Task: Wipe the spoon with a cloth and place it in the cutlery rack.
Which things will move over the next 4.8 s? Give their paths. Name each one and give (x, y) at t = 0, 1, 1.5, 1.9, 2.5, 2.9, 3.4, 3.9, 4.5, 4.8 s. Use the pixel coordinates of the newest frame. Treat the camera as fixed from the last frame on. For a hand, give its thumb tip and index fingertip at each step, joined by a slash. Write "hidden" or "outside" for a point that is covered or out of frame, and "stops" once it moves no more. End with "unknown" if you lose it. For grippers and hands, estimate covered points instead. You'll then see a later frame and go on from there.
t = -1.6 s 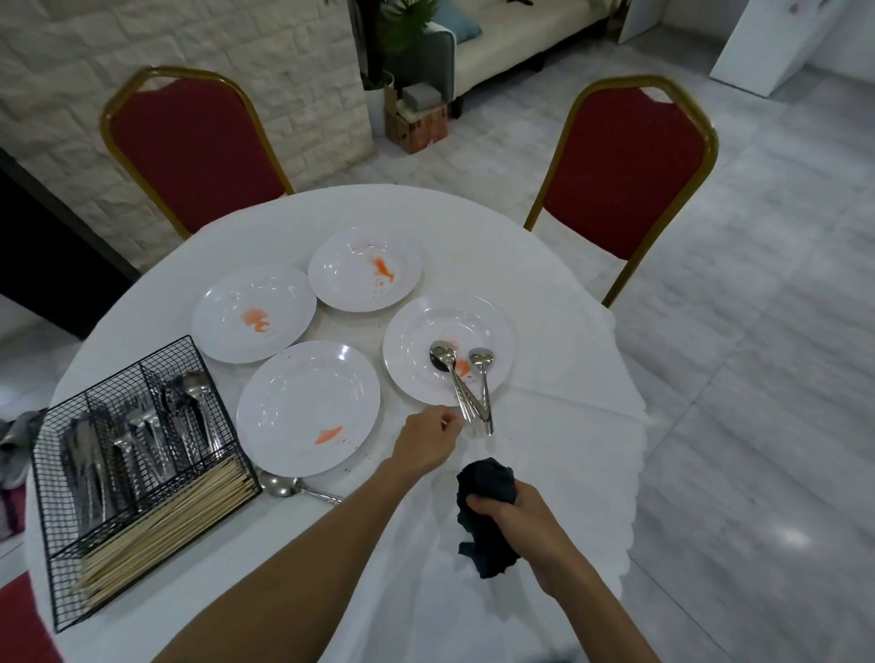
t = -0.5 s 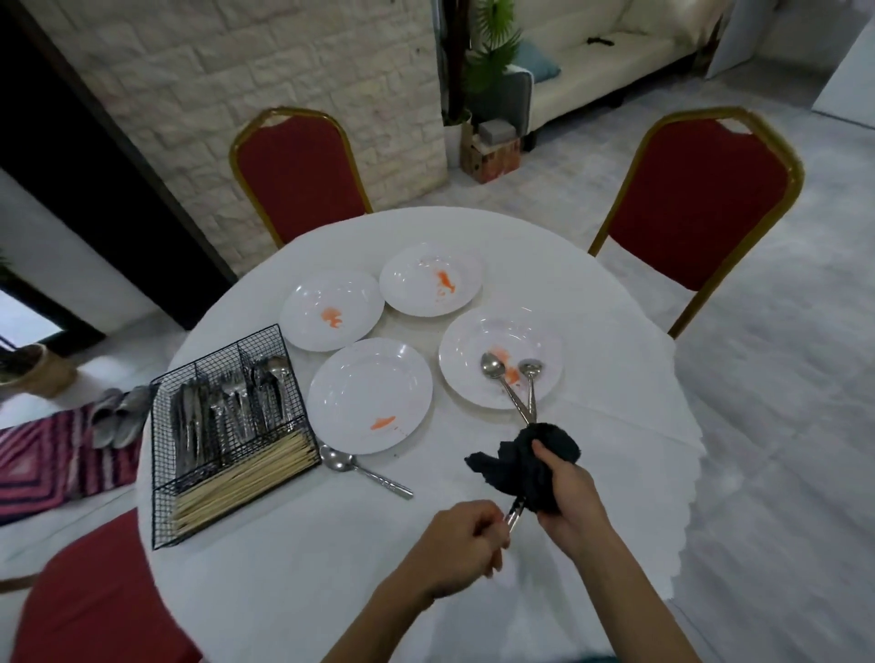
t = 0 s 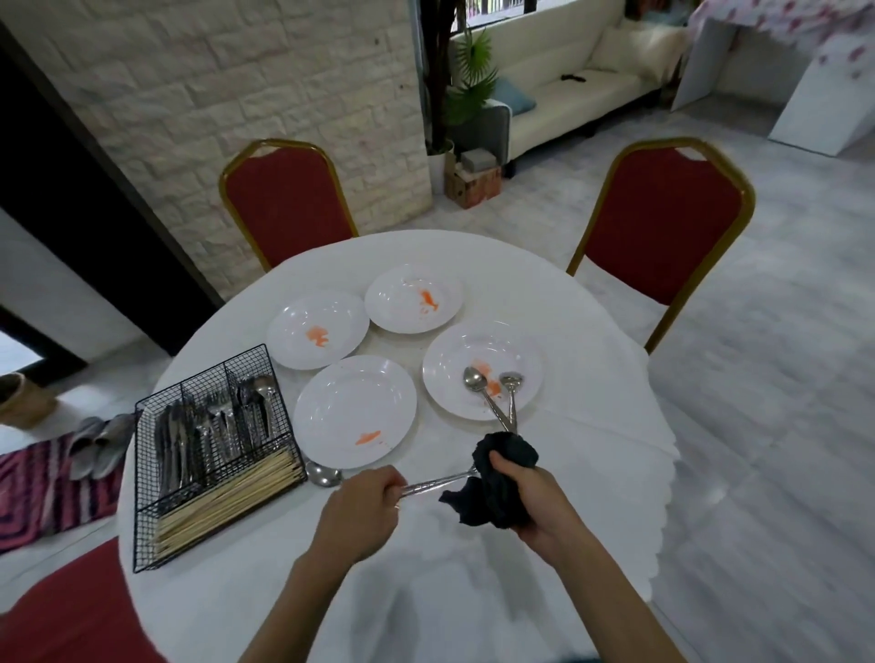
dark cloth: (495, 481) (468, 490) (467, 489) (454, 525) (453, 538) (450, 527) (459, 532) stops
metal spoon: (458, 477) (450, 513) (445, 511) (472, 576) (405, 515) (448, 533) (411, 521) (411, 523) (414, 515) (409, 515)
left hand: (399, 486)/(405, 497) (442, 520)/(453, 547) (431, 522)/(446, 545) (413, 483)/(424, 499) (357, 491)/(359, 500) (392, 496)/(390, 517) (356, 502)/(363, 505) (359, 505)/(361, 505) (432, 553)/(436, 557) (416, 536)/(424, 540)
right hand: (488, 460)/(480, 466) (461, 484)/(457, 471) (458, 473)/(448, 477) (442, 519)/(436, 502) (435, 531)/(429, 530) (434, 521)/(432, 509) (444, 530)/(438, 522) (443, 527)/(441, 521) (440, 523)/(441, 513) (437, 526)/(436, 515)

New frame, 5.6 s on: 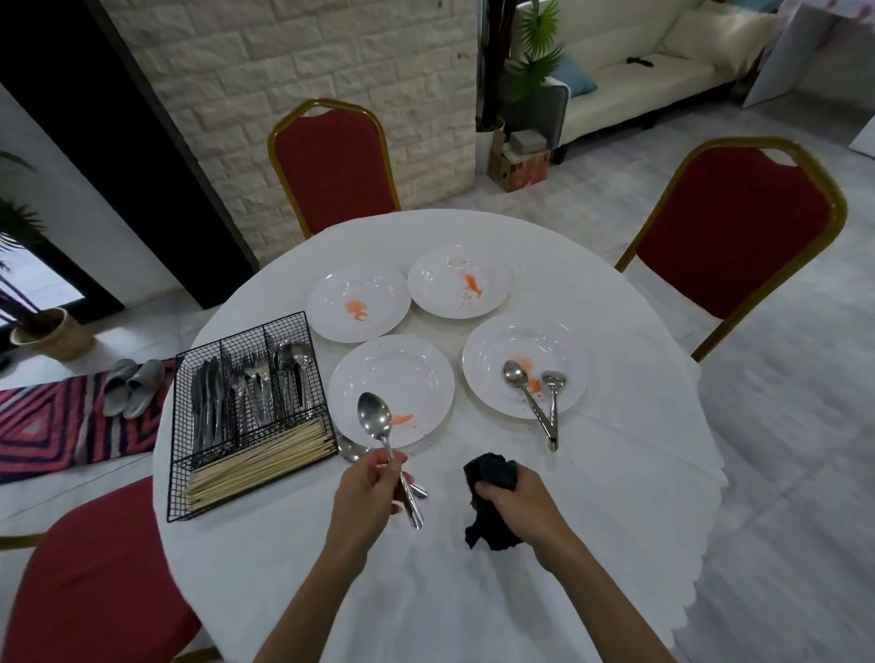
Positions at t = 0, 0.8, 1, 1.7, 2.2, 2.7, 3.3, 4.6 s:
dark cloth: (491, 500) (424, 425) (421, 432) (429, 429) (464, 468) (621, 561) (607, 527) (513, 558)
metal spoon: (390, 454) (350, 365) (360, 375) (263, 375) (300, 378) stops
metal spoon: (529, 398) (529, 398) (529, 398) (529, 398) (529, 398) (529, 399) (478, 423) (462, 501)
small metal spoon: (554, 406) (554, 406) (554, 406) (554, 406) (554, 406) (554, 406) (514, 412) (511, 410)
left hand: (396, 462)/(406, 466) (345, 368)/(350, 358) (352, 375)/(359, 365) (271, 373)/(267, 373) (376, 384)/(382, 379) (559, 413)/(554, 441) (480, 445)/(482, 450) (435, 450)/(440, 468)
right hand: (479, 489)/(482, 485) (414, 410)/(422, 407) (412, 418)/(417, 417) (420, 416)/(426, 412) (456, 450)/(459, 451) (613, 536)/(612, 535) (638, 493)/(604, 495) (497, 552)/(492, 525)

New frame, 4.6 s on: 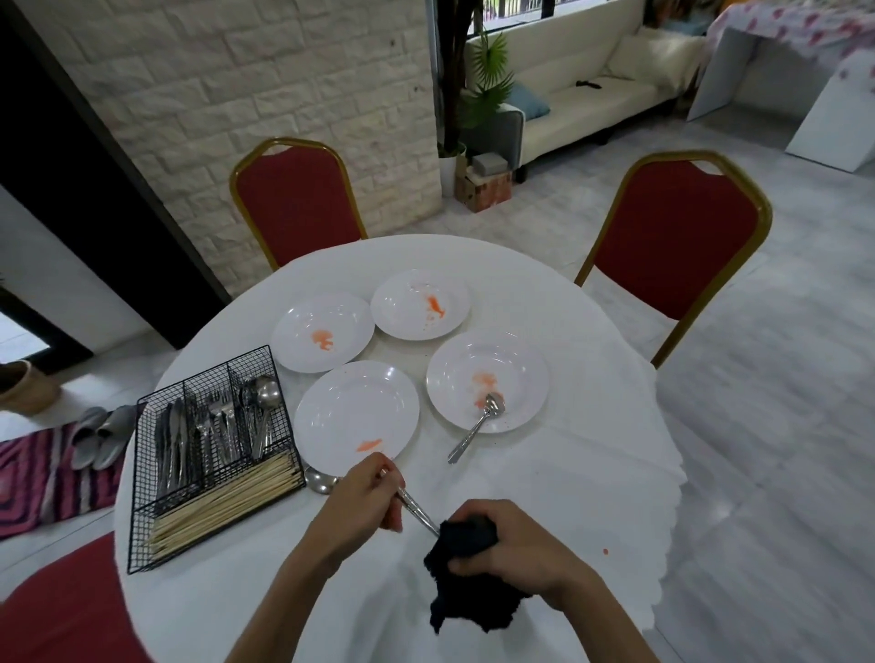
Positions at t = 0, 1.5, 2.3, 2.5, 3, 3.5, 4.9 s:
dark cloth: (470, 574) (439, 538) (406, 555) (396, 540) (365, 521) (371, 520) (468, 545)
metal spoon: (427, 522) (453, 548) (359, 515) (352, 502) (289, 461) (184, 425) (221, 408)
metal spoon: (325, 484) (325, 484) (325, 484) (325, 484) (325, 484) (325, 484) (348, 488)
left hand: (391, 473)/(397, 491) (408, 487)/(415, 493) (358, 506)/(371, 521) (377, 507)/(391, 525) (325, 478)/(332, 489) (202, 448)/(204, 452) (361, 489)/(369, 513)
right hand: (454, 570)/(449, 543) (428, 521)/(438, 508) (391, 546)/(401, 534) (382, 530)/(392, 523) (356, 511)/(364, 503) (358, 508)/(366, 500) (455, 529)/(458, 521)

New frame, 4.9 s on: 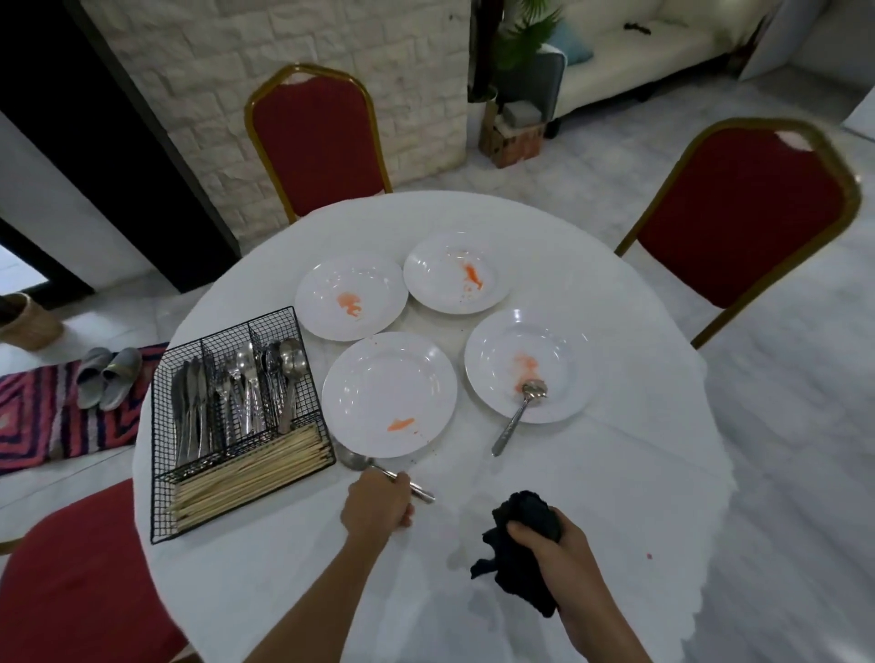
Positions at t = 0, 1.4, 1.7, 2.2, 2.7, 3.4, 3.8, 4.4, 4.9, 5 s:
dark cloth: (522, 551) (530, 494) (548, 510) (544, 481) (551, 488) (507, 508) (506, 519) (487, 555) (470, 570) (467, 558)
metal spoon: (386, 473) (512, 532) (504, 526) (498, 515) (523, 545) (482, 528) (507, 566) (505, 618) (425, 538) (454, 572)
left hand: (398, 474)/(407, 500) (488, 535)/(494, 560) (462, 518)/(469, 541) (478, 517)/(494, 568) (493, 535)/(488, 591) (478, 526)/(491, 576) (508, 553)/(520, 597) (446, 516)/(466, 518) (373, 470)/(387, 493) (404, 492)/(418, 512)
right hand: (509, 533)/(510, 523) (527, 463)/(517, 465) (532, 470)/(532, 476) (566, 455)/(536, 453) (544, 472)/(561, 457) (498, 486)/(491, 472) (501, 503)/(489, 489) (468, 539)/(467, 509) (447, 545)/(450, 526) (447, 535)/(448, 513)

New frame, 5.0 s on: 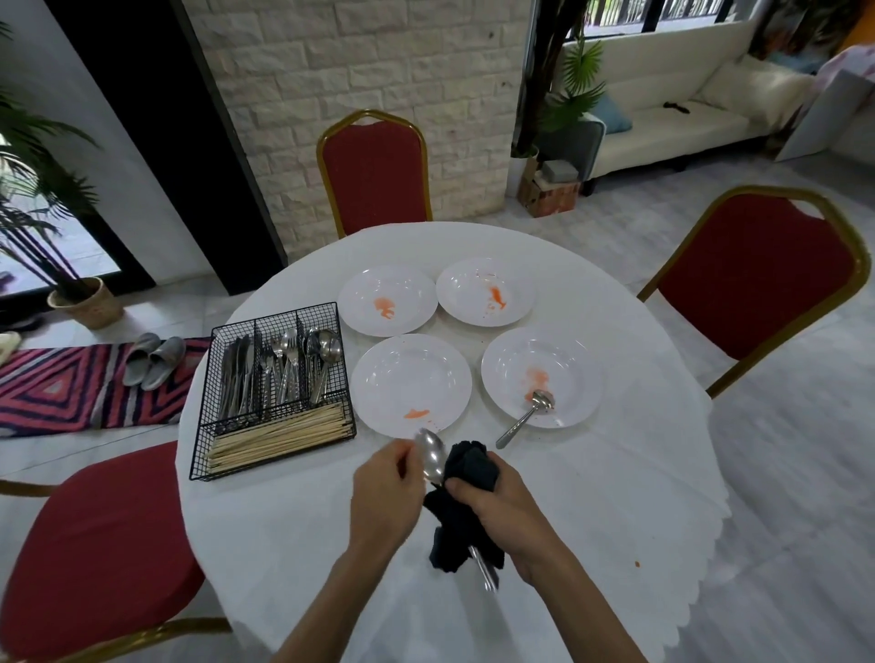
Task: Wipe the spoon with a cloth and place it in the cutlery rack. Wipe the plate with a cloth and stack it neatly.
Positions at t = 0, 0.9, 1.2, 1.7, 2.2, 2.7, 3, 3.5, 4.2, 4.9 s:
dark cloth: (463, 507) (414, 506) (395, 484) (427, 487) (477, 500) (539, 530) (543, 500) (462, 398) (470, 418) (458, 486)
metal spoon: (451, 506) (350, 436) (297, 398) (277, 354) (283, 354) hidden hidden hidden hidden hidden
white plate: (412, 387) (412, 387) (412, 387) (412, 387) (412, 387) (415, 389) (419, 404) (483, 446) (494, 481) (446, 448)
left hand: (416, 446)/(426, 466) (371, 453)/(375, 452) (317, 422)/(321, 425) (275, 372)/(277, 384) (399, 423)/(397, 433) (415, 431)/(414, 431) (381, 423)/(378, 401) (396, 400)/(406, 387) (402, 407)/(423, 407) (376, 375)/(375, 371)
right hand: (448, 484)/(451, 468) (398, 488)/(405, 476) (382, 465)/(389, 454) (413, 469)/(421, 464) (469, 477)/(473, 476) (533, 506)/(532, 503) (543, 467)/(535, 476) (435, 393)/(430, 366) (464, 436)/(460, 388) (445, 519)/(430, 462)

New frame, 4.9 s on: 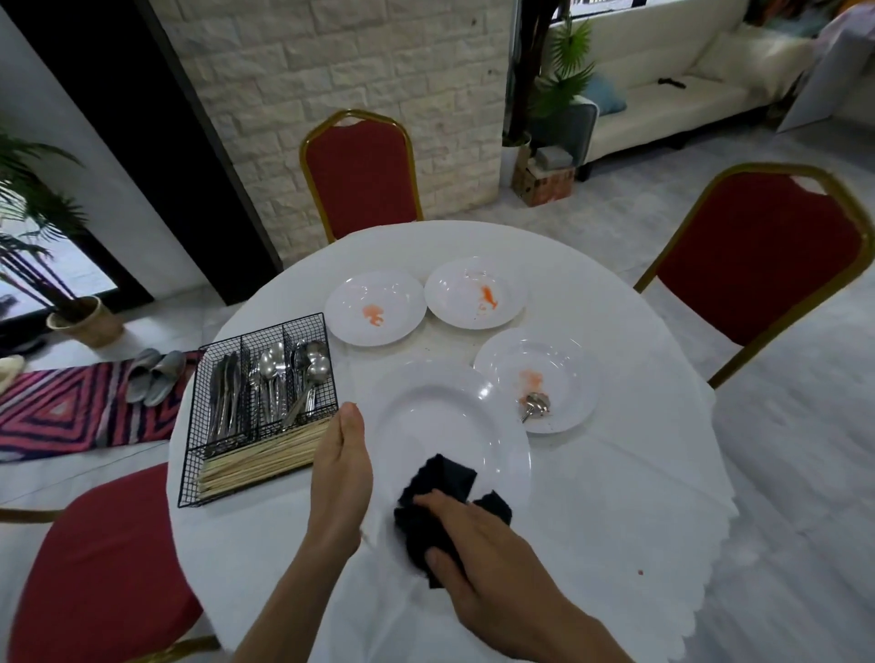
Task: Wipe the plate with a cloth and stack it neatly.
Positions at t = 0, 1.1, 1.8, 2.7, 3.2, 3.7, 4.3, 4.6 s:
dark cloth: (440, 513) (444, 511) (426, 485) (495, 436) (511, 455) (530, 462) (529, 461) (541, 473)
white plate: (431, 468) (428, 470) (458, 512) (444, 495) (448, 503) (460, 512) (450, 464) (461, 474)
left hand: (349, 399)/(352, 392) (347, 396)/(372, 399) (358, 436)/(364, 431) (358, 400)/(379, 401) (399, 388)/(387, 438) (419, 400)/(425, 405) (381, 375)/(398, 413) (387, 398)/(406, 417)
right hand: (427, 550)/(411, 488) (427, 562)/(407, 506) (401, 529)/(387, 481) (476, 468)/(470, 421) (488, 439)/(510, 420) (504, 455)/(524, 437) (498, 437)/(520, 431) (511, 451)/(531, 449)

